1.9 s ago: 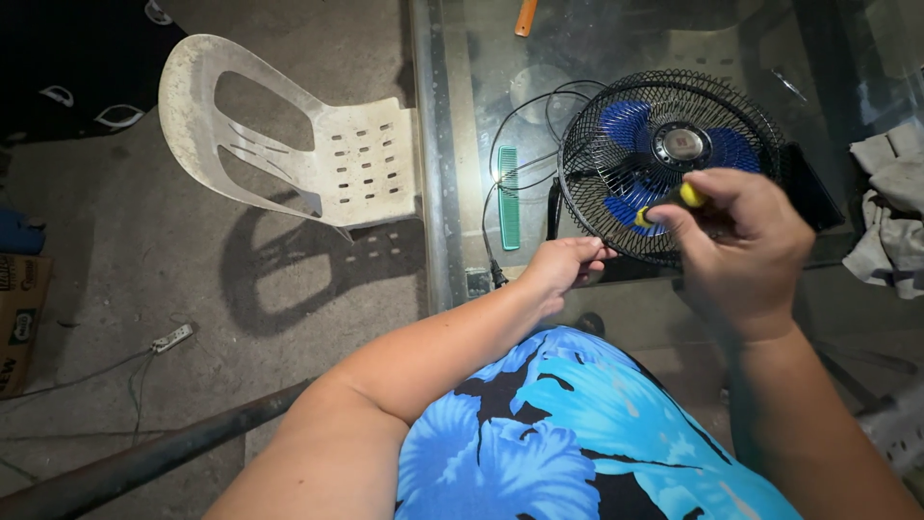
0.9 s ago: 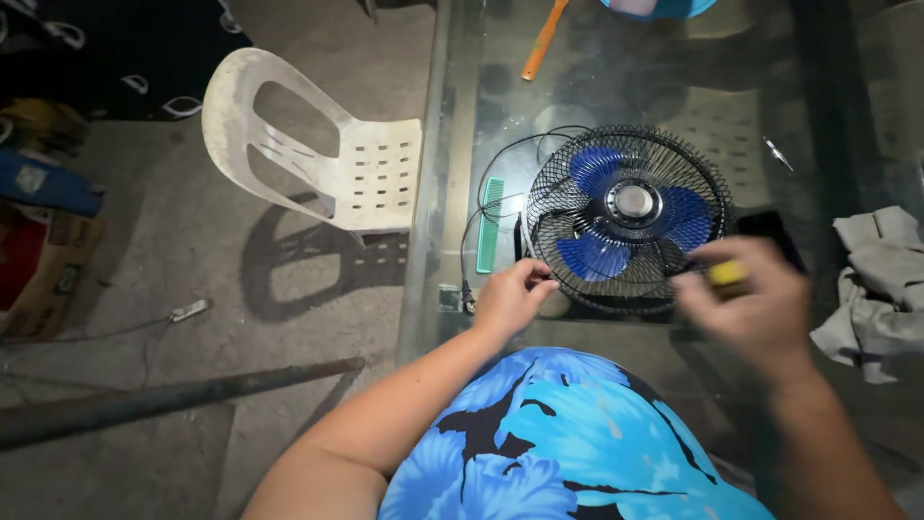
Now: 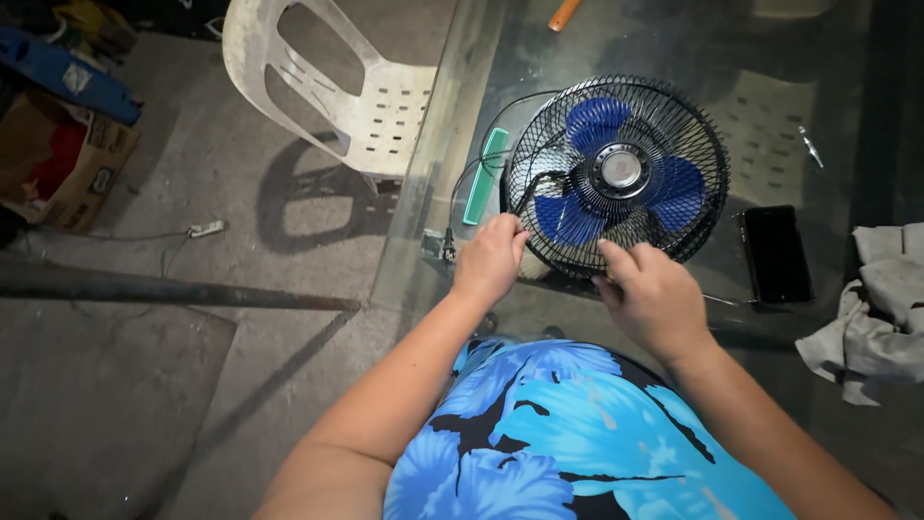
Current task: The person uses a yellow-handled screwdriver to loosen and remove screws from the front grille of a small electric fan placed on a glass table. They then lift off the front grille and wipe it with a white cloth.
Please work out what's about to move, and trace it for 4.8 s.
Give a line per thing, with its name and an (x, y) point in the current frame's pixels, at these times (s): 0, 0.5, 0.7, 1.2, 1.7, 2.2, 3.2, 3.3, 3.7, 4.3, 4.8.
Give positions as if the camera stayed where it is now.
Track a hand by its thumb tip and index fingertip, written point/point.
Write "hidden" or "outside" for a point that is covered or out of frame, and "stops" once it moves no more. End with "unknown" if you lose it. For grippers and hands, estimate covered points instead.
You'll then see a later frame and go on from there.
yellow-handled screwdriver: (437, 205) (512, 200) (496, 164) (694, 222) (737, 220) (876, 256) (788, 327) (778, 315) stops
black wire front fan grille: (616, 175) (616, 175) (616, 175) (616, 175) (620, 175) (670, 147) (712, 326) (734, 334) (814, 361) (774, 359) (765, 357)
white cloth: (871, 311) (871, 311) (871, 311) (871, 311) (871, 311) (871, 311) (871, 311) (871, 311) (918, 301) (883, 388) (731, 351)
left hand: (525, 234)/(513, 232) (518, 271)/(521, 267) (530, 263)/(532, 263) (485, 213)/(472, 201) (549, 172)/(507, 151) (512, 150)/(521, 142) (510, 219)/(520, 258) (536, 218)/(545, 255) (653, 236)/(636, 272) (690, 278)/(686, 284) (718, 312)/(708, 298)
right hand: (601, 284)/(602, 245) (605, 285)/(609, 247) (615, 285)/(618, 248) (678, 258)/(709, 227) (688, 223)/(713, 206) (776, 220)/(809, 171) (710, 286)/(702, 292) (732, 285)/(741, 286) (860, 345)/outside outside (784, 299)/(811, 265)

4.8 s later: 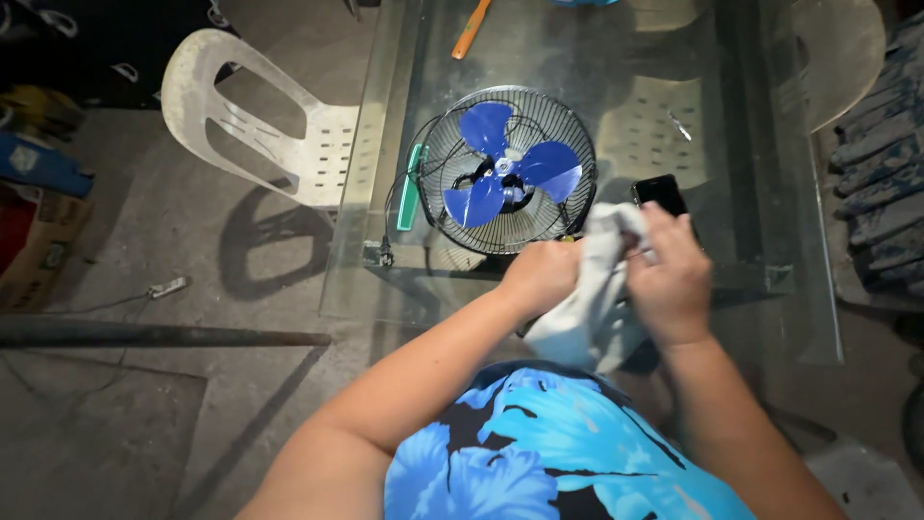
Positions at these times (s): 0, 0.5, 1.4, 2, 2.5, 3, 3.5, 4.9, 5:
black wire front fan grille: (579, 275) (577, 275) (558, 259) (588, 255) (694, 198) (579, 108) (577, 152) (577, 228) (568, 233)
white cloth: (595, 292) (650, 237) (668, 231) (579, 267) (471, 317) (653, 167) (672, 179) (489, 211) (476, 213)
left hand: (593, 267)/(587, 259) (571, 231)/(571, 231) (549, 215)/(551, 211) (534, 240)/(551, 230) (448, 232)/(495, 260) (680, 197)/(694, 64) (638, 181)/(636, 159) (525, 266)/(565, 241) (530, 237)/(566, 201)
right hand: (631, 243)/(641, 210) (640, 262)/(632, 230) (704, 201)/(701, 181) (622, 234)/(645, 243) (887, 143)/(839, 180) (715, 103)/(694, 90) (783, 140)/(735, 179) (675, 192)/(675, 201) (652, 206)/(662, 224)

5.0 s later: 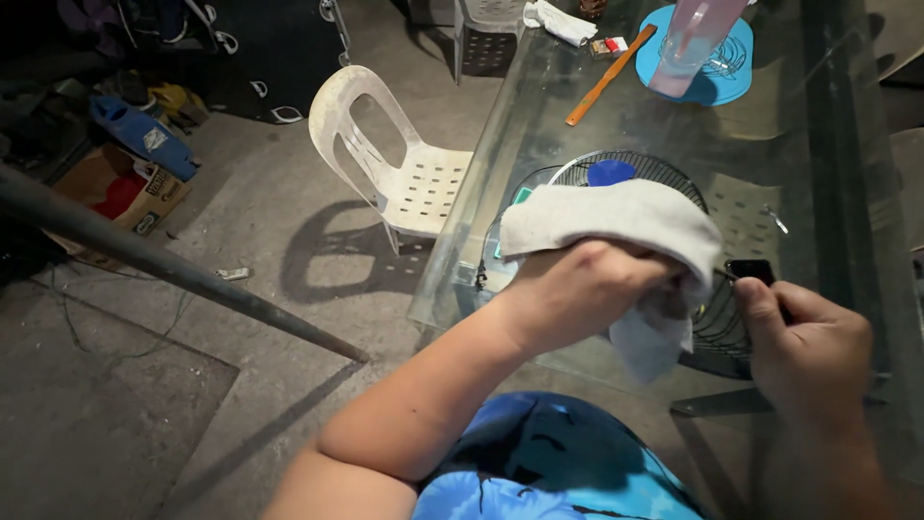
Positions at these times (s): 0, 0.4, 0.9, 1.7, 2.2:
black wire front fan grille: (657, 296) (678, 318) (706, 292) (662, 216) (690, 212)
white cloth: (621, 248) (561, 287) (543, 294) (725, 263) (734, 235)
left hand: (639, 286)/(681, 261) (574, 242)/(585, 230) (544, 222)/(560, 201) (798, 277)/(806, 213) (818, 215)/(815, 170)
right hand: (740, 287)/(743, 307) (770, 301)/(771, 346) (886, 313)/(834, 368) (835, 258)/(764, 261) (883, 251)/(820, 225)

